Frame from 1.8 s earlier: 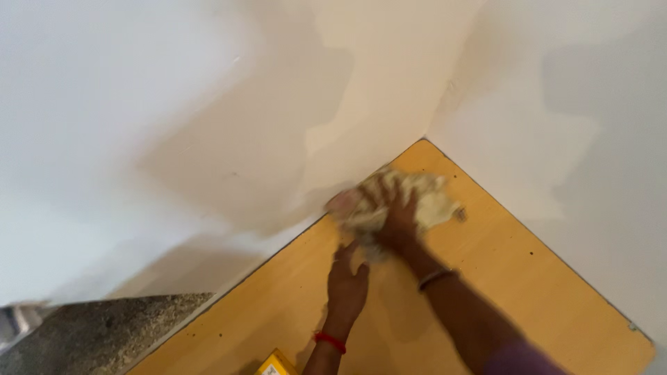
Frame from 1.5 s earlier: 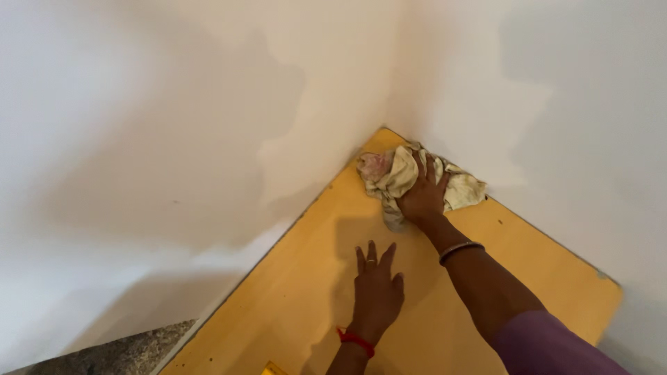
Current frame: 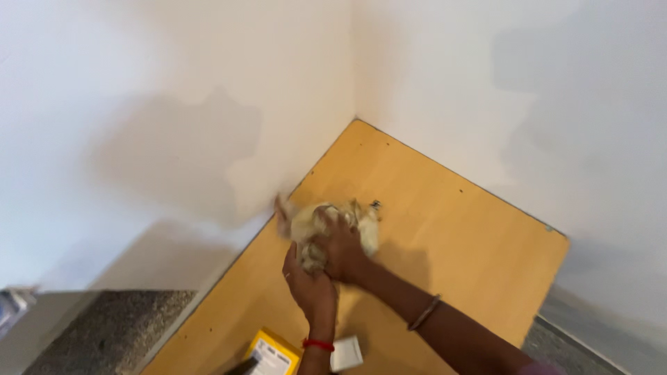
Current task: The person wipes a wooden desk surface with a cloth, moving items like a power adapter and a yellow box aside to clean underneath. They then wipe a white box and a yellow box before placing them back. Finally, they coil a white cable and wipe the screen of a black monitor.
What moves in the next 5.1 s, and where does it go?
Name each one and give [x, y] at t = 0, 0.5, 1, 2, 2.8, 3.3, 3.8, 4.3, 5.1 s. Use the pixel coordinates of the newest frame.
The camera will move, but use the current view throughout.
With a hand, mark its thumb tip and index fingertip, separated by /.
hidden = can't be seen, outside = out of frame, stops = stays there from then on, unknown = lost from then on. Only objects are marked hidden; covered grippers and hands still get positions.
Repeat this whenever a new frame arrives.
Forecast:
beige cleaning cloth: [329, 229] [352, 173] [444, 188] [426, 267] [350, 148] [345, 151] [349, 154] [339, 172] [451, 200]
left hand: [315, 269]/[294, 245] [351, 216]/[342, 196] [446, 249]/[445, 220] [411, 262]/[417, 248] [353, 244]/[332, 219] [355, 239]/[330, 214] [357, 238]/[330, 213] [352, 237]/[330, 213] [354, 229]/[334, 205]
right hand: [317, 259]/[307, 234] [329, 174]/[328, 154] [439, 194]/[446, 172] [414, 270]/[421, 244] [334, 175]/[329, 151] [340, 163]/[341, 147] [330, 171]/[333, 157] [326, 185]/[324, 172] [416, 199]/[431, 182]

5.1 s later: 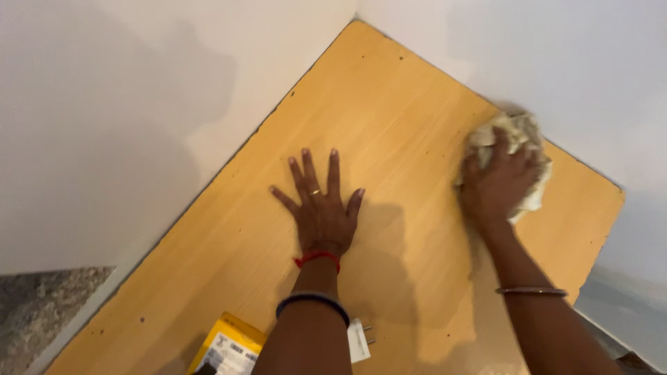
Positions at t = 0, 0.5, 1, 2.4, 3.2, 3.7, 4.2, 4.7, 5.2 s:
beige cleaning cloth: [509, 158] [381, 65] [391, 122] [614, 216] [552, 305] [468, 114] [383, 51] [338, 134] [402, 283]
left hand: [360, 191]/[334, 154] [362, 142]/[346, 99] [372, 139]/[364, 87] [614, 224]/[616, 195] [543, 296]/[551, 270] [456, 102]/[457, 84] [368, 37]/[366, 20] [319, 132]/[310, 111] [385, 288]/[372, 253]
right hand: [454, 154]/[480, 130] [351, 84]/[356, 51] [366, 153]/[358, 123] [553, 232]/[590, 192] [499, 328]/[515, 277] [435, 137]/[452, 97] [357, 72]/[363, 35] [320, 169]/[314, 123] [370, 342]/[369, 273]

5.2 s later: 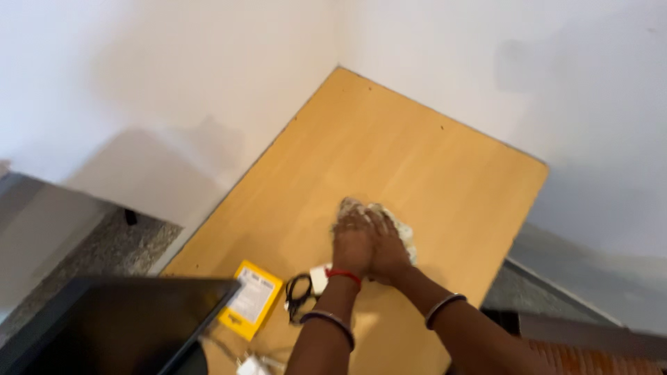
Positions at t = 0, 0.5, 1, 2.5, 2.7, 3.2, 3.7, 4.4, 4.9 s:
beige cleaning cloth: [375, 227] [415, 272] [386, 156] [446, 156] [470, 203] [463, 259] [457, 168] [361, 93] [337, 95]
left hand: [365, 236]/[354, 213] [417, 287]/[406, 253] [389, 164]/[376, 141] [471, 170]/[454, 141] [499, 223]/[483, 186] [496, 292]/[483, 248] [481, 184]/[468, 153] [379, 92]/[363, 78] [357, 97]/[339, 78]
right hand: [356, 266]/[351, 217] [398, 303]/[395, 261] [373, 182]/[370, 151] [414, 175]/[419, 154] [432, 220]/[438, 197] [425, 281]/[428, 252] [422, 183]/[428, 158] [344, 112]/[340, 84] [313, 119]/[306, 89]

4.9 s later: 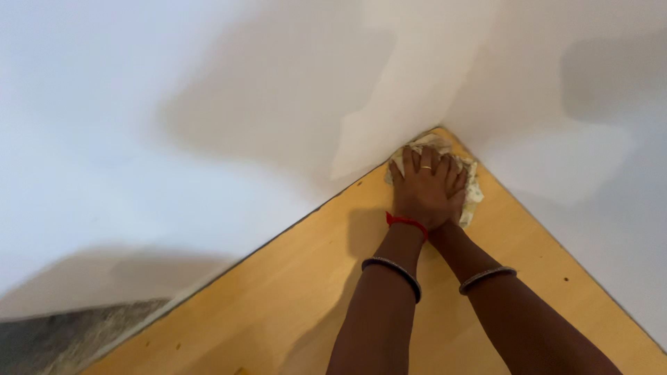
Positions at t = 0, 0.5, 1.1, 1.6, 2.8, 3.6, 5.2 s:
beige cleaning cloth: [435, 175] [333, 248] [395, 358] outside outside [387, 199] outside
left hand: [464, 192]/[446, 152] [366, 256]/[332, 219] outside/[396, 332] outside outside [407, 302]/[396, 259] outside
right hand: [388, 193]/[393, 150] [303, 283]/[292, 233] outside/[353, 348] outside outside [363, 230]/[361, 197] outside

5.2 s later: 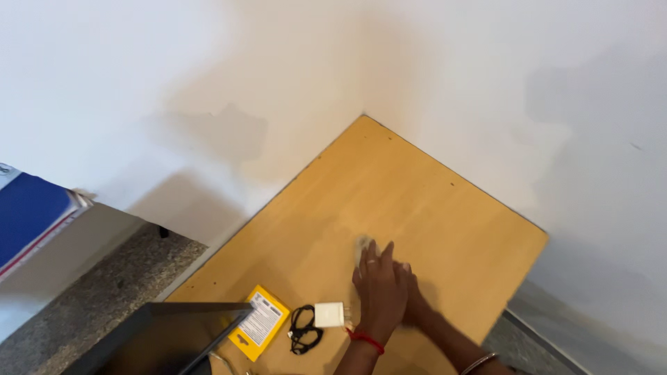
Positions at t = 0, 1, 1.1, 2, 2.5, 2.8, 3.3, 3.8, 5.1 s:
beige cleaning cloth: [367, 255] [265, 234] [288, 204] [400, 141] [488, 232] [426, 307] outside [392, 361] [371, 304]
white power adapter without cable: [329, 315] [329, 315] [329, 315] [329, 315] [329, 315] [329, 315] [329, 315] [329, 315] [353, 310]
left hand: [405, 268]/[389, 243] [299, 222]/[274, 215] [312, 211]/[289, 200] [386, 202]/[372, 182] [454, 313]/[443, 278] outside/[423, 337] outside/[354, 371] [352, 372]/[349, 344] [360, 316]/[346, 291]
right hand: [374, 297]/[378, 259] [286, 236]/[264, 234] [297, 225]/[285, 206] [398, 161]/[397, 140] [472, 258]/[480, 230] [417, 347]/[417, 316] [412, 371]/[401, 335] outside/[388, 364] [362, 283]/[371, 271]

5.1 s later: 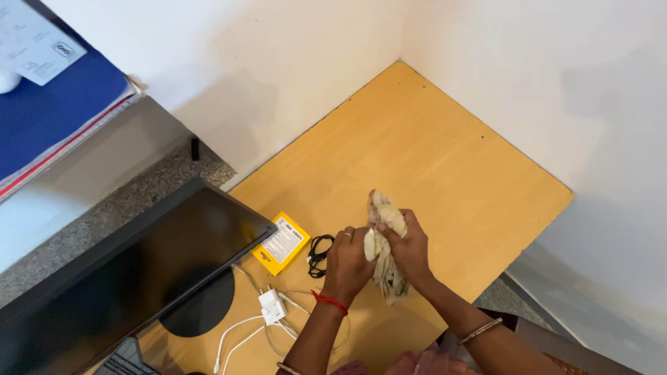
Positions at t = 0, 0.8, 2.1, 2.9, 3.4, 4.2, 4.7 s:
beige cleaning cloth: [388, 245] [369, 260] [393, 238] [324, 185] [390, 128] [480, 265] [459, 174]
white power adapter without cable: [370, 245] hidden [344, 276] [346, 254] stops
left hand: [375, 253]/[365, 228] [322, 244]/[343, 240] [350, 267]/[348, 269] [339, 236]/[315, 221] [373, 193]/[354, 170] [456, 243]/[441, 227] [429, 231]/[403, 202]
right hand: [381, 223]/[391, 215] [361, 301]/[352, 285] [371, 244]/[384, 206] [318, 201]/[313, 177] [394, 136]/[387, 115] [490, 240]/[464, 229] [487, 178]/[484, 158]

